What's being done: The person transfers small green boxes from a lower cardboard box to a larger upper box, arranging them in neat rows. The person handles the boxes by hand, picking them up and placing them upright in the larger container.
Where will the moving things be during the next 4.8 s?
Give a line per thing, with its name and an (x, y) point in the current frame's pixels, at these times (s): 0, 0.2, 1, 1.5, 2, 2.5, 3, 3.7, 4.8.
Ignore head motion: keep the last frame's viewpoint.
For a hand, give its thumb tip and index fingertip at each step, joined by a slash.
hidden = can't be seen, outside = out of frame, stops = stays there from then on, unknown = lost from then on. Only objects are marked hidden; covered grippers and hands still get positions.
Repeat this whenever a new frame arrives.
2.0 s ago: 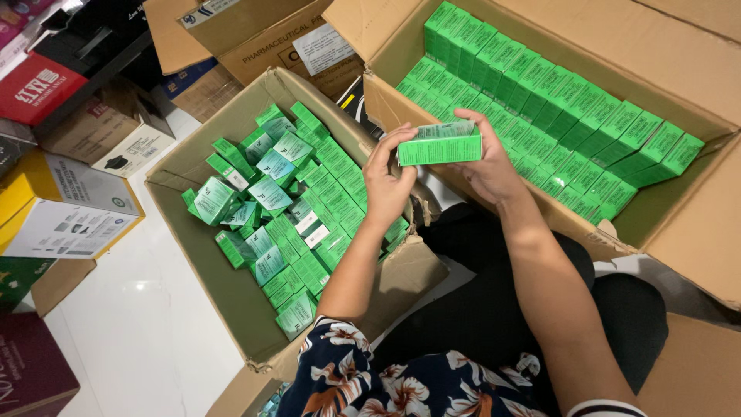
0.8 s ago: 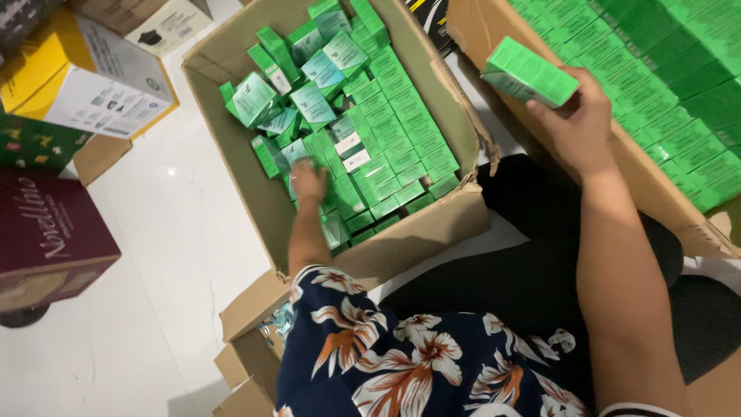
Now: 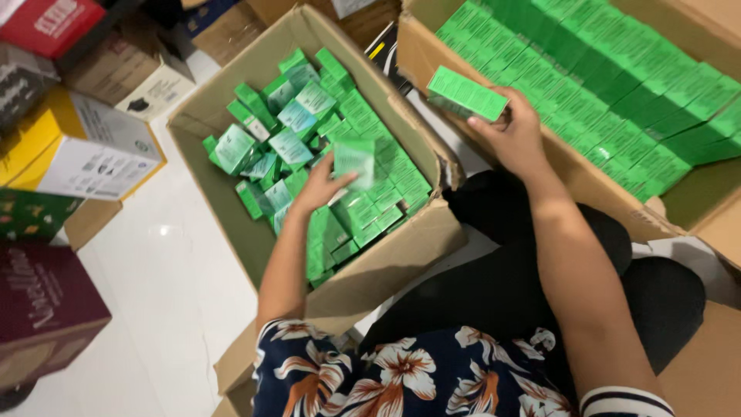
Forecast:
small green box: (467, 96) (478, 89) (493, 76) (497, 76) outside outside outside outside outside
small green box: (353, 163) (402, 121) (443, 95) (473, 90) (487, 6) outside outside outside outside
small green box: (233, 149) (233, 149) (233, 149) (233, 149) (233, 149) (233, 149) (233, 149) (233, 149) (232, 130)
left hand: (353, 177)/(341, 153) (403, 142)/(402, 127) (429, 115)/(436, 94) (462, 113)/(442, 78) (475, 16)/outside outside outside (297, 143)/(291, 138) (243, 134)/(250, 131)
right hand: (471, 122)/(487, 94) (480, 115)/(498, 88) (488, 111)/(509, 78) (466, 130)/(514, 75) (527, 85)/(583, 46) (505, 92)/(547, 45) (501, 100)/(533, 54) (387, 123)/(386, 97) (350, 131)/(345, 108)

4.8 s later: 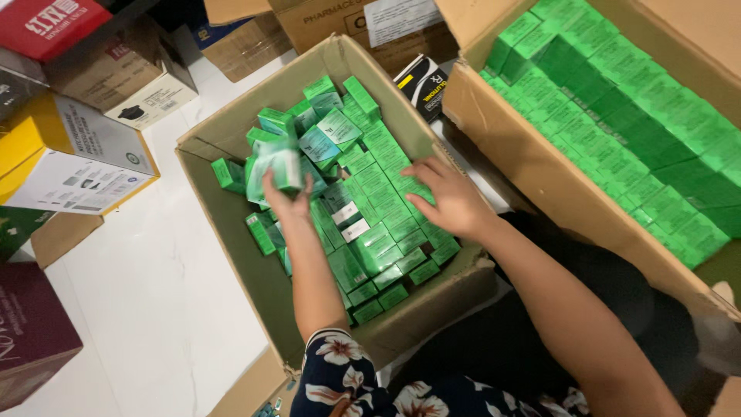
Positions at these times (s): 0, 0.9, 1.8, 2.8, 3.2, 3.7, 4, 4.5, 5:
small green box: (269, 176) (591, 179) (627, 149) (613, 174) (617, 72) (582, 67) (570, 77) hidden hidden
small green box: (287, 166) outside outside (618, 198) (623, 44) (579, 53) (565, 60) hidden hidden
left hand: (268, 170)/(274, 165) (481, 153)/(486, 88) (470, 103)/(490, 63) (492, 110)/(492, 96) (562, 53)/(551, 13) (546, 87)/(567, 28) (545, 89)/(557, 78) (542, 100)/(570, 46) (306, 208)/(283, 195)
right hand: (409, 197)/(406, 171) (566, 163)/(608, 125) (562, 152)/(620, 126) (505, 190)/(519, 165) (565, 143)/(616, 116) (573, 134)/(622, 107) (566, 139)/(607, 112) (567, 149)/(599, 123) (460, 171)/(469, 148)

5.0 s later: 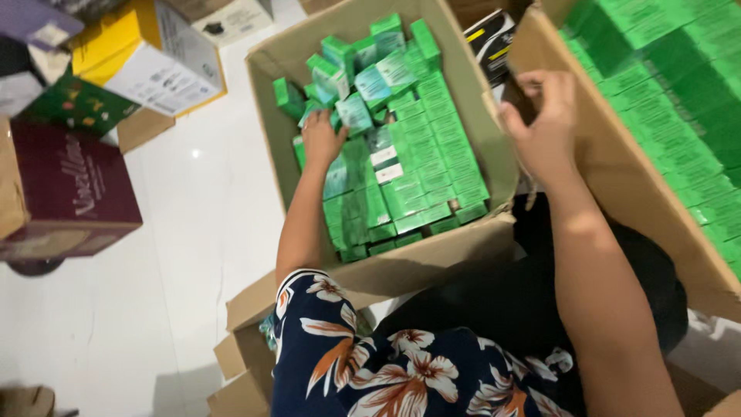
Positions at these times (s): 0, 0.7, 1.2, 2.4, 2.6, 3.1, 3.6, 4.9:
small green box: (303, 151) (318, 133) (469, 80) (656, 84) (689, 84) (646, 71) (651, 65) outside
small green box: hidden hidden hidden (471, 47) (534, 67) (552, 75) (560, 59) (643, 39)
left hand: (348, 129)/(329, 111) (332, 140)/(308, 136) (422, 111)/(428, 92) (420, 21)/outside (491, 29)/(541, 24) (505, 39)/(554, 32) (516, 18)/(571, 4) outside
right hand: (506, 106)/(523, 80) (445, 116)/(448, 85) (474, 95)/(502, 59) (605, 118)/(687, 51) (634, 109)/(706, 53) (691, 78)/(628, 62) (663, 75)/(604, 91) (710, 76)/(674, 72)

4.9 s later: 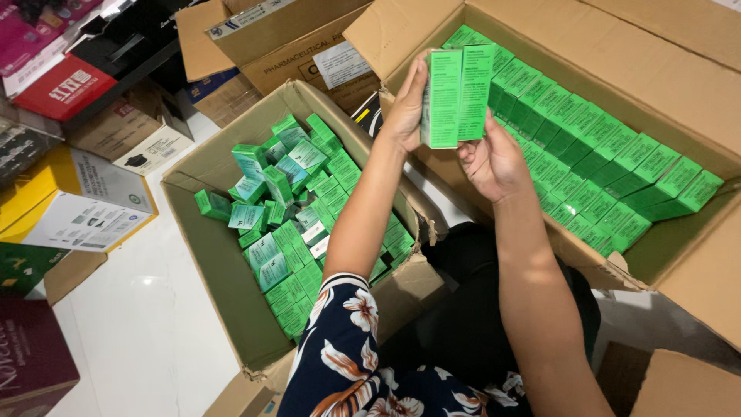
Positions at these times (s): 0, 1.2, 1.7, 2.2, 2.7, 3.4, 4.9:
small green box: (475, 93) (430, 96) hidden hidden hidden hidden (462, 96)
small green box: (442, 98) (417, 89) (400, 84) hidden hidden hidden (446, 86)
small green box: (245, 217) (245, 217) (245, 217) (245, 217) (245, 217) (246, 202) (438, 148)
left hand: (418, 63)/(441, 50) (417, 89)/(409, 82) (420, 93)/(409, 81) (402, 138)/(379, 111) (265, 205)/(275, 221) (275, 200)/(258, 203) (309, 170)/(271, 189)
right hand: (489, 111)/(468, 114) (504, 108)/(499, 107) (492, 112)/(489, 111) (499, 113)/(502, 113) (464, 130)/(470, 125) (441, 151)/(445, 137) (421, 183)/(444, 149)

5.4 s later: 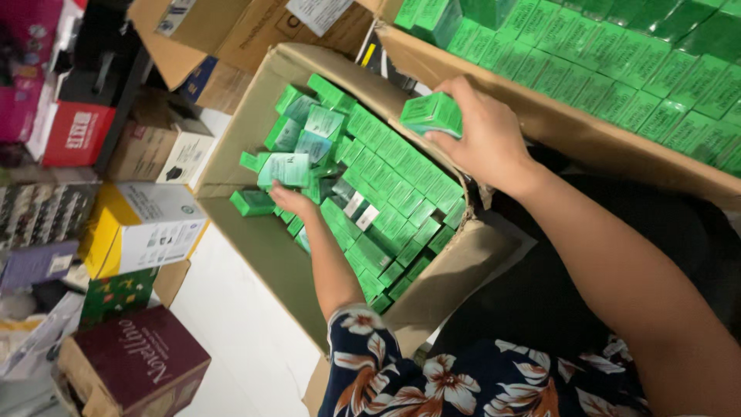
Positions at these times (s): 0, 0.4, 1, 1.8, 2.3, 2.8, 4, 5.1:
small green box: (432, 116) (437, 146) (450, 160) outside outside outside outside hidden
small green box: (284, 170) (306, 166) (415, 140) outside (527, 1) (514, 3) outside hidden
left hand: (271, 180)/(275, 172) (284, 176)/(301, 154) (383, 134)/(414, 111) outside (531, 9)/(473, 6) (504, 6)/outside outside (316, 155)/(309, 166)
right hand: (427, 135)/(441, 90) (427, 133)/(444, 91) (452, 96)/(427, 94) outside outside outside outside (511, 36)/(515, 34)

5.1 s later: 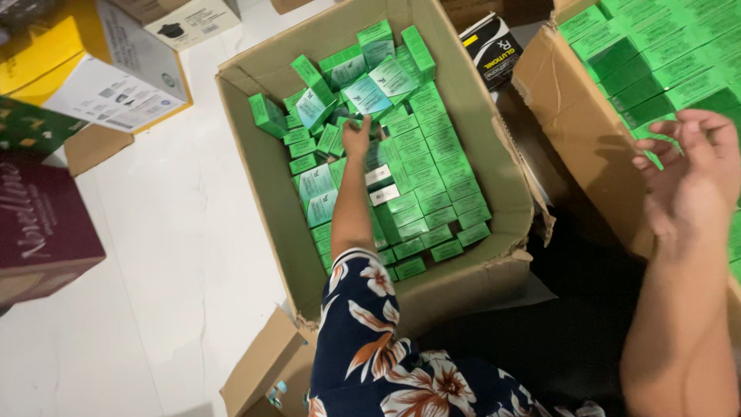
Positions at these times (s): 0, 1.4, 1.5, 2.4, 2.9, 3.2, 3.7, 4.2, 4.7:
pair of small green boxes: (380, 87) (468, 77) (529, 103) outside outside outside (732, 127) outside outside
left hand: (369, 112)/(352, 117) (440, 111)/(431, 48) (457, 134)/(482, 51) outside outside outside (666, 134)/(656, 82) (735, 126)/(702, 56) (401, 137)/(386, 130)
right hand: (688, 128)/(687, 128) (572, 127)/(609, 87) (539, 138)/(604, 68) outside outside outside outside outside outside

